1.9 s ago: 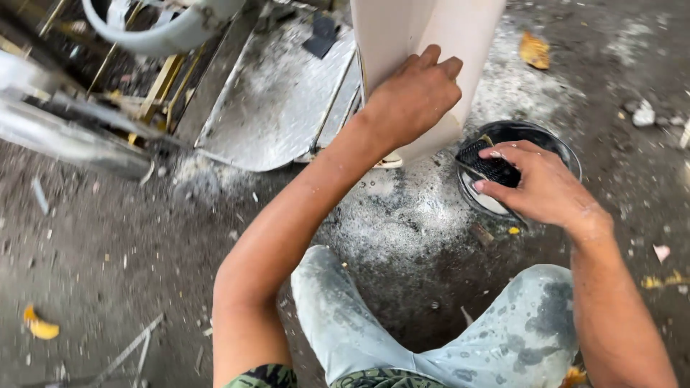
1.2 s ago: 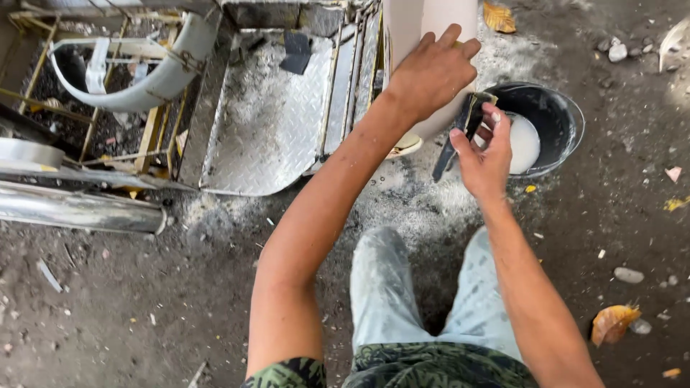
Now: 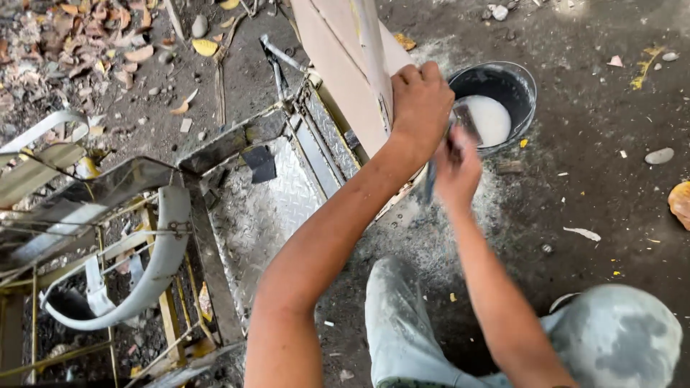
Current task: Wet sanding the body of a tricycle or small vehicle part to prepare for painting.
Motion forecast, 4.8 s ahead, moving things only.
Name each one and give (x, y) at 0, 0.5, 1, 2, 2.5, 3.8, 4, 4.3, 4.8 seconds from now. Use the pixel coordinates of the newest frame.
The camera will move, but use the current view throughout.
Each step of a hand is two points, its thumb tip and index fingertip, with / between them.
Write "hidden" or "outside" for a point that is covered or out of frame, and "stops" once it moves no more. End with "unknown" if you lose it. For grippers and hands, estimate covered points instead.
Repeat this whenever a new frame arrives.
sanding block wrapped in black sandpaper: (440, 156) (435, 167) (453, 122) (456, 135) (450, 163) (452, 172) (452, 154) (460, 142) (448, 98)
yellow sponge: hidden hidden (400, 81) (408, 78) (430, 74) (449, 75) (445, 73) (435, 84) hidden
left hand: (437, 106)/(432, 91) (434, 103)/(435, 92) (416, 110)/(408, 97) (440, 97)/(426, 88) (441, 90)/(441, 75) (467, 70)/(461, 64) (464, 69)/(457, 62) (443, 83)/(444, 71) (428, 85)/(434, 72)
right hand: (440, 145)/(453, 129) (438, 144)/(455, 127) (444, 127)/(459, 111) (452, 139)/(462, 123) (458, 153)/(463, 136) (457, 160)/(462, 144) (456, 148)/(460, 133) (466, 136)/(467, 120) (434, 120)/(451, 98)

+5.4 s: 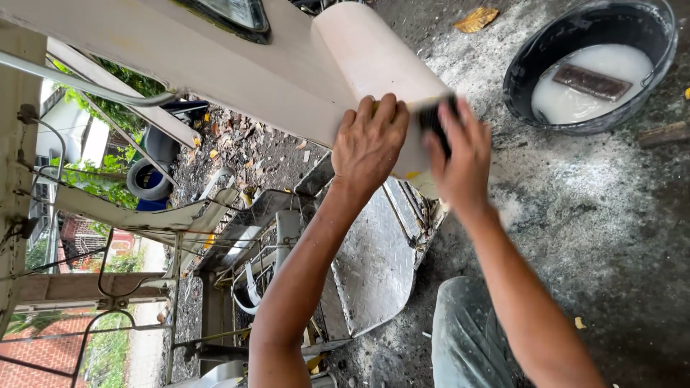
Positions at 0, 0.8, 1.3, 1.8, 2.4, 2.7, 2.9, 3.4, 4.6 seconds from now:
sanding block wrapped in black sandpaper: (436, 126) (454, 162) (480, 128) (463, 175) (460, 180) (462, 178) (471, 150) stops
left hand: (390, 126)/(394, 108) (399, 126)/(401, 113) (397, 125)/(398, 117) stops
right hand: (427, 141)/(443, 113) (449, 151)/(467, 126) (471, 137)/(487, 121) (468, 153)/(482, 139) (469, 151)/(479, 140) (468, 152)/(482, 135) (475, 139)/(479, 131) (472, 140)/(479, 135) (475, 134)/(487, 126)

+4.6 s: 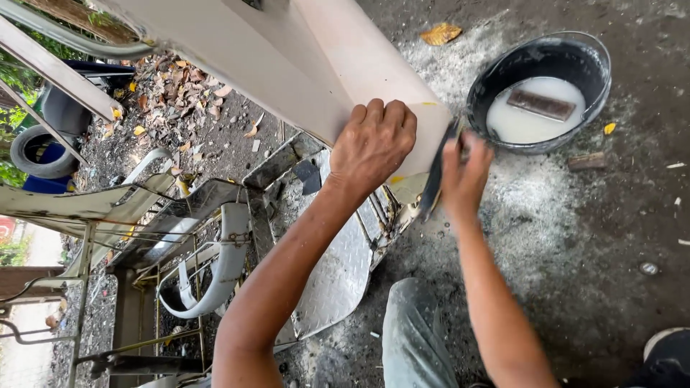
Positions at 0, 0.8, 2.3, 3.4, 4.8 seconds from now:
sanding block wrapped in black sandpaper: (444, 160) (446, 161) (457, 142) (446, 152) (443, 191)
left hand: (391, 125)/(389, 119) (394, 122)/(389, 122) (390, 118)/(390, 110) (404, 109)/(396, 96) (417, 108)/(398, 113)
right hand: (455, 142)/(463, 135) (454, 137)/(457, 133) (460, 139)/(461, 132) (450, 155)/(457, 139) (440, 178)/(450, 154)

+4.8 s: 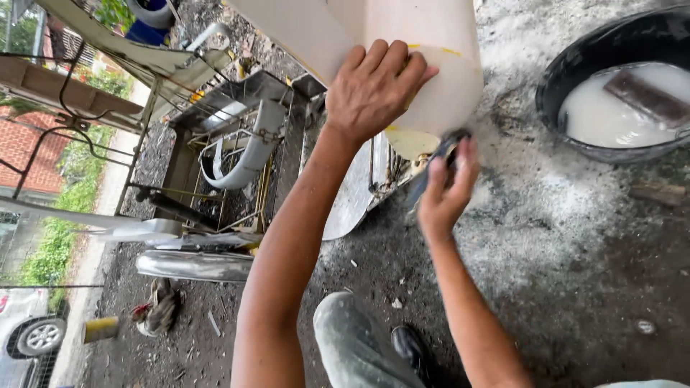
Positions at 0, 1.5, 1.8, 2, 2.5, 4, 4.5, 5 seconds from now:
sanding block wrapped in black sandpaper: (442, 164) (477, 134) (477, 133) (451, 164) (438, 172) (451, 151) (415, 162) (425, 150)
right hand: (444, 150)/(470, 127) (471, 126)/(496, 105) (471, 127)/(488, 114) (449, 149)/(475, 132) (447, 148)/(473, 132) (455, 127)/(474, 116) (425, 138)/(448, 122) (427, 135)/(446, 122)

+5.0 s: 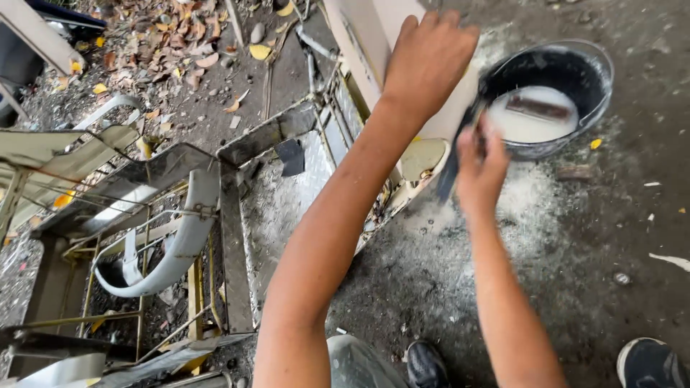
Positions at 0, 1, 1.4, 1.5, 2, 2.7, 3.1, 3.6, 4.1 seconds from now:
sanding block wrapped in black sandpaper: (461, 145) (455, 171) (467, 148) (478, 132) (463, 138) (454, 131) (479, 103) (463, 149) (483, 94)
yellow sponge: hidden (470, 53) (472, 54) (472, 52) hidden hidden hidden (467, 24) hidden
left hand: (457, 46)/(458, 43) (460, 75)/(465, 66) (457, 77)/(455, 79) (455, 70)/(454, 72) (440, 43)/(439, 39) (439, 67)/(432, 65) (466, 24)/(465, 33) (458, 47)/(459, 51) (464, 52)/(464, 56)
right hand: (466, 128)/(474, 115) (469, 146)/(477, 132) (476, 128)/(484, 114) (478, 123)/(483, 109) (463, 124)/(485, 99) (447, 122)/(467, 94) (470, 106)/(494, 77) (461, 134)/(480, 109) (475, 102)/(495, 77)

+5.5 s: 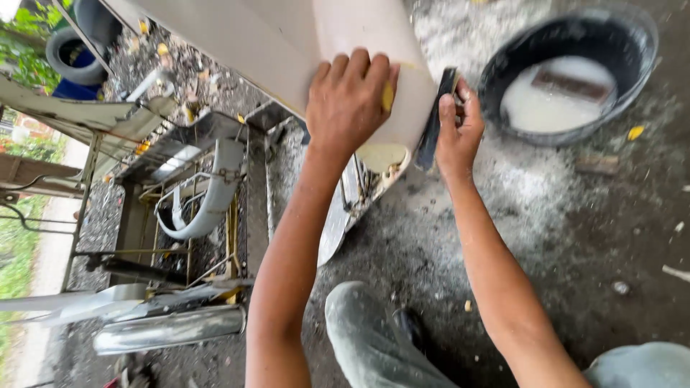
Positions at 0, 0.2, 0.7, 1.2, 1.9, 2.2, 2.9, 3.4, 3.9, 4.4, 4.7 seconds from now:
sanding block wrapped in black sandpaper: (439, 114) (406, 185) (435, 135) (409, 192) (405, 190) (408, 180) (399, 188) (419, 157) (421, 152) (401, 184) (405, 181)
yellow sponge: (387, 96) (385, 103) (390, 111) (389, 108) (394, 82) (391, 78) (389, 85) (388, 88) (391, 93) (392, 92) (397, 95)
left hand: (393, 75)/(377, 80) (392, 77)/(375, 84) (394, 84)/(378, 89) (400, 78)/(381, 83) (408, 59)/(385, 62) (414, 60)/(383, 59) (413, 61)/(378, 67) (410, 62)/(376, 76) (410, 64)/(379, 77) (411, 62)/(381, 74) (411, 63)/(384, 72)
right hand: (438, 124)/(446, 107) (418, 172)/(420, 163) (437, 135)/(448, 117) (423, 169)/(428, 153) (422, 160)/(433, 142) (422, 150)/(428, 138) (412, 166)/(422, 151) (419, 149)/(427, 136) (425, 138)/(432, 127) (415, 154)/(426, 142) (420, 152)/(428, 139)

